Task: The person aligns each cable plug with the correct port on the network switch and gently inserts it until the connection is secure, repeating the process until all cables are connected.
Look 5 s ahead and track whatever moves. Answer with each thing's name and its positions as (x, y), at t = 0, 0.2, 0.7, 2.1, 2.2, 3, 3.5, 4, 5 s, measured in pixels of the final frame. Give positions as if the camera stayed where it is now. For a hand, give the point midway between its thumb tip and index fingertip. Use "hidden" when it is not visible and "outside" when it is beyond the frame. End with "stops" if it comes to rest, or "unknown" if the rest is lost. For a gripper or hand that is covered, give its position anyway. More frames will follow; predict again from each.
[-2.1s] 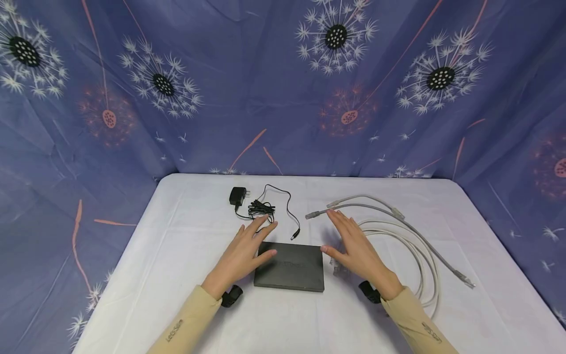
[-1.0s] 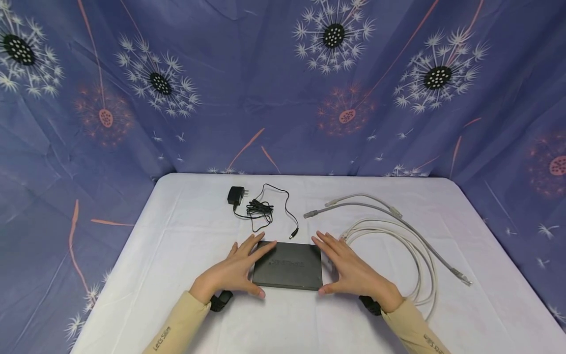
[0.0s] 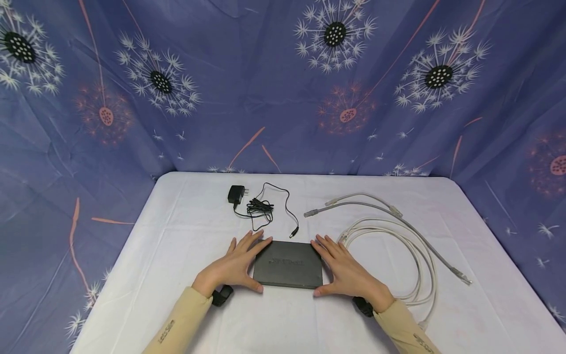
dark gray network switch: (288, 265) (288, 265) (288, 264) (295, 250) (296, 250) (297, 242) (296, 236) (295, 231) (289, 227)
right hand: (319, 268) (318, 268) (317, 267) (327, 256) (328, 255) (331, 250) (330, 248) (327, 246) (318, 247)

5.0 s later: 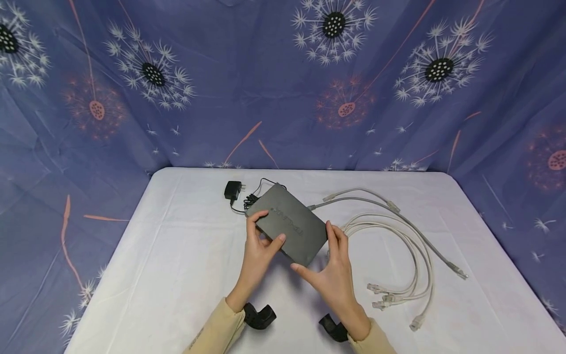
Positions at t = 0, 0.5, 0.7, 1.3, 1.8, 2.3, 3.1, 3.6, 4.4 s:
dark gray network switch: (287, 224) (284, 224) (284, 226) (278, 230) (274, 233) (269, 234) (263, 238) (260, 241) (258, 244)
left hand: (281, 223) (274, 219) (271, 218) (267, 217) (268, 217) (263, 218) (257, 222) (254, 225) (253, 228)
right hand: (316, 244) (314, 245) (315, 244) (307, 252) (302, 257) (301, 254) (311, 232) (310, 225) (303, 223)

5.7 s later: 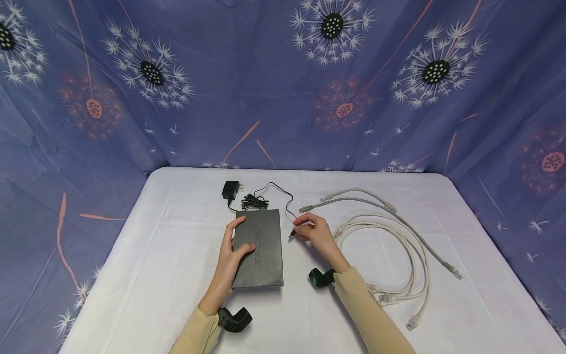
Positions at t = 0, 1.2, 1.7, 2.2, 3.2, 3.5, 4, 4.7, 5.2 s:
dark gray network switch: (258, 248) (259, 249) (261, 251) (263, 251) (266, 254) stops
left hand: (253, 232) (256, 232) (258, 234) (260, 233) (262, 235) (263, 235) (265, 235) stops

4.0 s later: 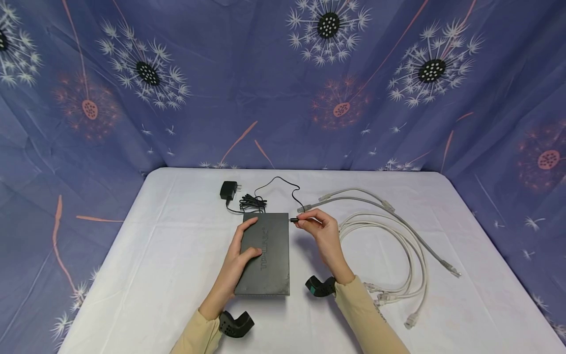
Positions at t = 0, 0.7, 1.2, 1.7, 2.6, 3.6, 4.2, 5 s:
right hand: (304, 220) (304, 221) (304, 221) (304, 222) (306, 220) (317, 215) (321, 211) (320, 208)

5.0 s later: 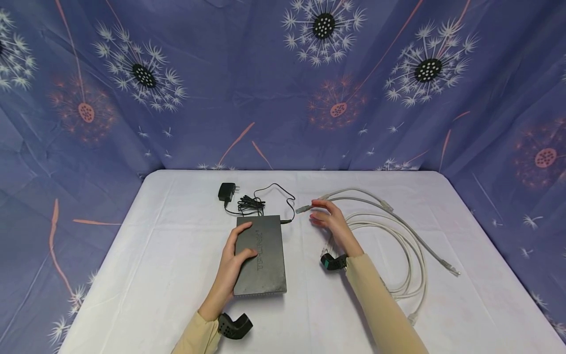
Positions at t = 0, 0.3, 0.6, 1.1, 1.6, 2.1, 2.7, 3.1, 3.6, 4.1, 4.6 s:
long gray ethernet cable: (387, 211) (387, 211) (387, 211) (388, 211) (388, 212) (390, 213) (393, 214) (394, 216) (395, 220) (394, 222) (391, 226)
right hand: (318, 208) (318, 207) (317, 205) (317, 205) (317, 208) (316, 211) (317, 213) (317, 215) (315, 218) (314, 222) (307, 227)

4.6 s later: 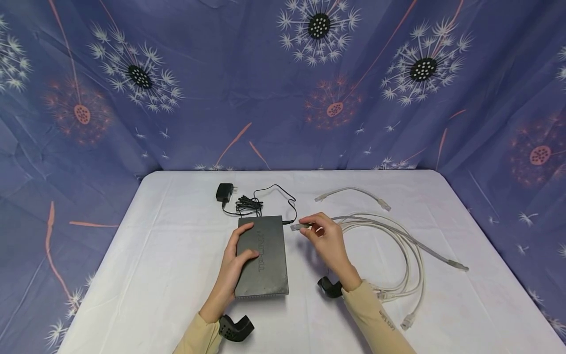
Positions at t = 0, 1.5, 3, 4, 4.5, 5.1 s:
long gray ethernet cable: (387, 224) (386, 230) (388, 233) (389, 234) (391, 240) (391, 241)

